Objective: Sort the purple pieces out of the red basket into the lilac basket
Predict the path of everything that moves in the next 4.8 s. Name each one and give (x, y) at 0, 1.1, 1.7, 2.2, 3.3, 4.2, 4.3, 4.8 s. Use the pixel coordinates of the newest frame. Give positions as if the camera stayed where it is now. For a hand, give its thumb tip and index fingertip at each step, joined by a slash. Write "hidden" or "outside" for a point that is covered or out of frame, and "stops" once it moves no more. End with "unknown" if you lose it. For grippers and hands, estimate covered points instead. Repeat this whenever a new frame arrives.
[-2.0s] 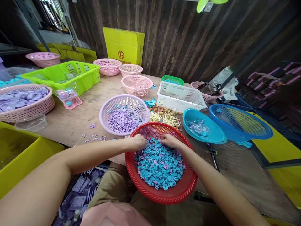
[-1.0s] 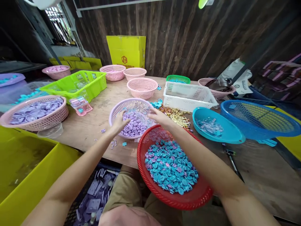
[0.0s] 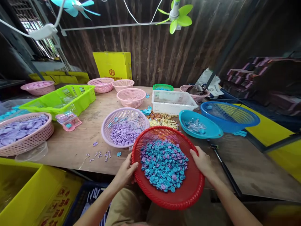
handful of purple pieces: hidden hidden hidden hidden (162, 147) (165, 153) (165, 154) (171, 151)
handful of purple pieces: hidden hidden hidden (191, 150) hidden hidden hidden (184, 148)
left hand: (140, 162)/(138, 153) (147, 152)/(149, 151) (168, 155)/(173, 157) (179, 160)/(178, 158) (168, 145)/(170, 146) (172, 155)/(170, 159) (169, 153)/(170, 157) (135, 156)/(142, 152)
right hand: (191, 149)/(189, 148) (173, 147)/(173, 146) (180, 160)/(179, 157) (188, 147)/(186, 148) (182, 163)/(182, 162) (178, 159)/(176, 156) (178, 159)/(176, 157) (183, 143)/(180, 145)

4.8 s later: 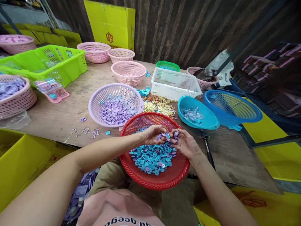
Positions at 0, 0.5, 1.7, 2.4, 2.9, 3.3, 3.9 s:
handful of purple pieces: (161, 137) hidden hidden (151, 136) (147, 137) hidden hidden
handful of purple pieces: (176, 135) hidden hidden (175, 141) (168, 139) hidden hidden
left hand: (121, 138)/(130, 134) (167, 138)/(168, 140) (168, 139)/(163, 139) (159, 132)/(156, 134) (153, 132)/(156, 134) (148, 131)/(149, 130) unknown
right hand: (176, 130)/(172, 132) (173, 137)/(170, 136) (175, 143)/(173, 144) (171, 134)/(168, 137) (164, 131)/(161, 132) (142, 131)/(139, 133) (172, 141)/(170, 141)

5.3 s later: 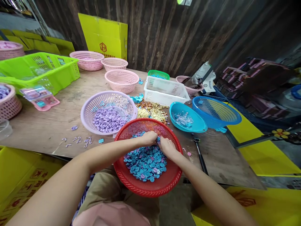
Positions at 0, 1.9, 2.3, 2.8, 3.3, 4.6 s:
right hand: (159, 145)/(161, 142) (162, 139)/(161, 139) (165, 140)/(164, 140) (169, 148)/(167, 150) (165, 149)/(163, 151) unknown

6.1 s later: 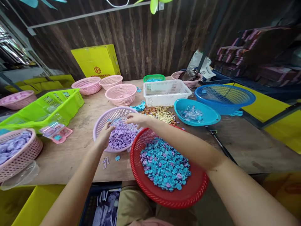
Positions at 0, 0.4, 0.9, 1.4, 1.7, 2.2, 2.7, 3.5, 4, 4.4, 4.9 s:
left hand: (116, 126)/(115, 122) (151, 145)/(154, 142) (144, 156)/(146, 156) (146, 143)/(151, 144) (151, 140)/(151, 142) (157, 148)/(155, 149) (152, 138)/(153, 137) (150, 139)/(150, 141) unknown
right hand: (126, 123)/(126, 120) (177, 146)/(176, 146) (166, 157)/(163, 155) (170, 147)/(168, 147) (165, 138)/(161, 137) (175, 154)/(170, 154) (164, 149)/(164, 148) (162, 139)/(161, 140) (162, 142)/(163, 143) (170, 133)/(171, 138) (171, 148)/(172, 149)

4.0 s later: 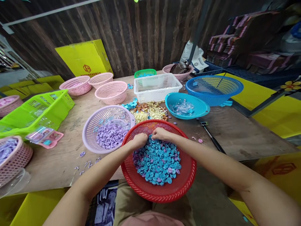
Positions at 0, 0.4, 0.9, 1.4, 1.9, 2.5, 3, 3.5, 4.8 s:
handful of purple pieces: hidden (143, 136) (138, 143) hidden hidden (136, 149) (117, 149) hidden hidden
right hand: (153, 138)/(155, 139) (160, 129)/(162, 134) (162, 144)/(163, 145) (166, 135)/(169, 140) (169, 146)/(165, 147) (169, 148)/(166, 147) (169, 147)/(170, 146) (114, 122)/(116, 120) (186, 144)/(187, 139)

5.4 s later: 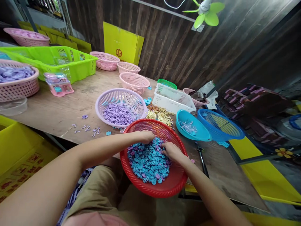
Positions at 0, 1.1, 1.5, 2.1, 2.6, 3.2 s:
handful of purple pieces: hidden hidden hidden (171, 142) (171, 139) (171, 136)
left hand: (149, 142)/(150, 143) (153, 146)/(151, 145) (151, 147)/(151, 146) (159, 135)/(163, 137) (159, 151)/(157, 145) (160, 148)/(159, 146)
right hand: (162, 152)/(160, 149) (162, 152)/(162, 151) (161, 153)/(162, 154) (168, 136)/(166, 139) (162, 147)/(162, 146) (171, 132)/(171, 133)

